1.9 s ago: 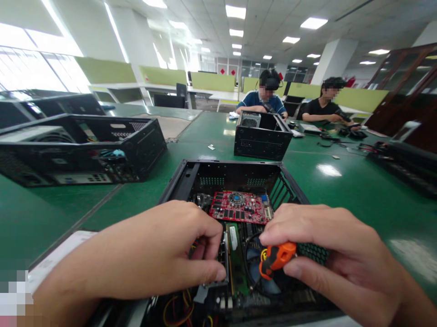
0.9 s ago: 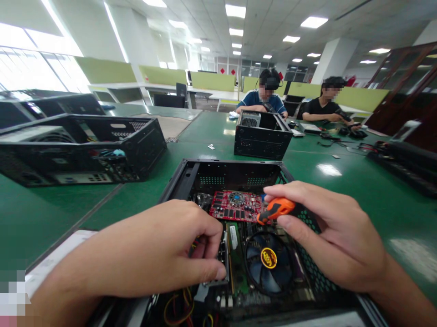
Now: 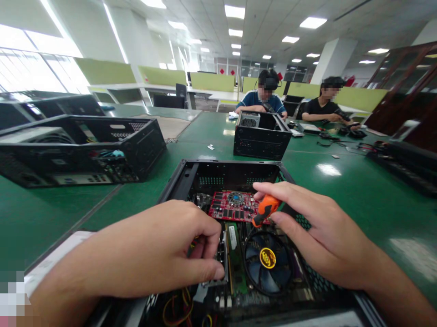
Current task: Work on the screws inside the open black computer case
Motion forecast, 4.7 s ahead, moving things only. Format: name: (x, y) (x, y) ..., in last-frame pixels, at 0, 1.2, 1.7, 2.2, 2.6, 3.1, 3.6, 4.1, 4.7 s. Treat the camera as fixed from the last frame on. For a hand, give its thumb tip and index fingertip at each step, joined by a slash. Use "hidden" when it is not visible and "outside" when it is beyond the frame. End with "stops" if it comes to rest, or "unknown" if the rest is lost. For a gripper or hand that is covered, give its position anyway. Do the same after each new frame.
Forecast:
orange and black screwdriver: (264, 212) (266, 254) (271, 268) (269, 212) (266, 213) (266, 212) (274, 226) (269, 256) (270, 256)
right hand: (273, 210)/(246, 193) (270, 258)/(241, 253) (266, 307)/(247, 279) (272, 216)/(253, 200) (274, 211)/(251, 198) (270, 210)/(248, 201) (273, 225)/(255, 211) (267, 268)/(249, 257) (271, 271)/(252, 257)

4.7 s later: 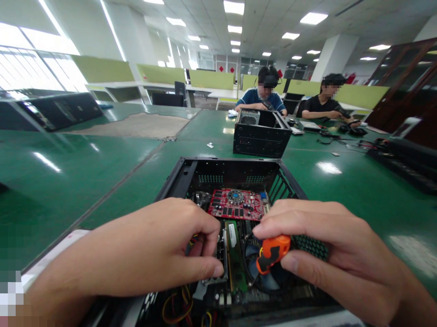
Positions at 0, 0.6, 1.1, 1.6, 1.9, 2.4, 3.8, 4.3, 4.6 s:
orange and black screwdriver: (270, 254) (269, 254) (269, 253) (266, 210) (268, 212) (270, 235) (266, 214) (267, 219) (265, 210)
right hand: (270, 269)/(251, 255) (268, 266)/(250, 255) (262, 266)/(247, 249) (268, 211)/(256, 207) (267, 212)/(261, 213) (266, 235)/(256, 223) (270, 215)/(250, 208) (263, 218)/(249, 216) (272, 209)/(245, 196)

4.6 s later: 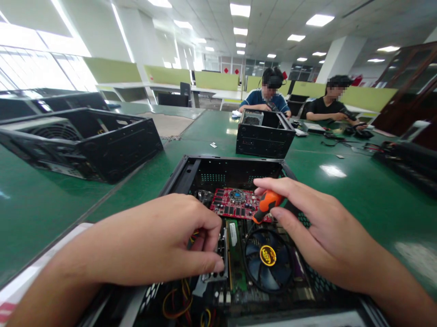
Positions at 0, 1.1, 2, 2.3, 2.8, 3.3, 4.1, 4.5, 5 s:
orange and black screwdriver: (266, 206) (272, 256) (268, 254) (280, 275) (270, 224) (268, 211) (265, 207) (266, 207) (268, 254)
right hand: (273, 205)/(247, 192) (261, 287)/(252, 255) (274, 261)/(245, 251) outside/(286, 268) (279, 224)/(258, 216) (280, 211)/(258, 204) (274, 207)/(249, 197) (272, 208)/(249, 185) (267, 257)/(244, 251)

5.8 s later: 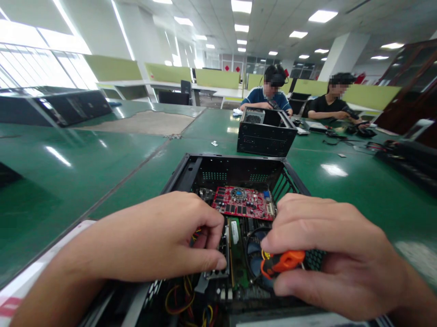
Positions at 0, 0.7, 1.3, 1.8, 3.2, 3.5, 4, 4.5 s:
orange and black screwdriver: (278, 263) (270, 205) (272, 208) (273, 197) (266, 204) (268, 217) (276, 245) (272, 255)
right hand: (262, 299)/(264, 277) (277, 204)/(258, 196) (270, 205)/(255, 202) (276, 198)/(257, 181) (275, 203)/(250, 186) (263, 217)/(253, 215) (272, 254)/(255, 241) (271, 270)/(251, 257)

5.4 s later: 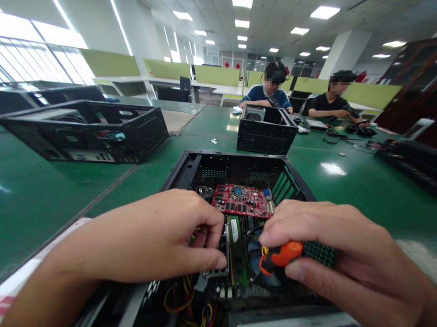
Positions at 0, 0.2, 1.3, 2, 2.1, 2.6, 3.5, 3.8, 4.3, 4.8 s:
orange and black screwdriver: (277, 256) (277, 255) (277, 253) (279, 263) (277, 258) (273, 203) (272, 209) (282, 249) (276, 254) (279, 262)
right hand: (276, 273)/(258, 261) (275, 277)/(260, 265) (266, 274)/(260, 252) (256, 300)/(268, 268) (265, 277)/(256, 256) (280, 203)/(262, 192) (272, 208)/(258, 204) (277, 257)/(264, 244) (277, 271)/(262, 259) (272, 285)/(257, 266)

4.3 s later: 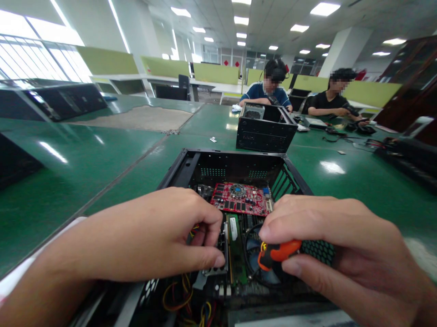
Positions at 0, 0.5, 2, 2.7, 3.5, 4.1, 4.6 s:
orange and black screwdriver: (274, 253) (277, 261) (272, 205) (274, 251) (270, 250) (275, 202) (271, 197)
right hand: (275, 270)/(260, 257) (270, 284)/(254, 265) (273, 202)/(252, 198) (273, 259)/(251, 247) (268, 251)/(249, 242) (281, 199)/(258, 189) (277, 195)/(258, 184)

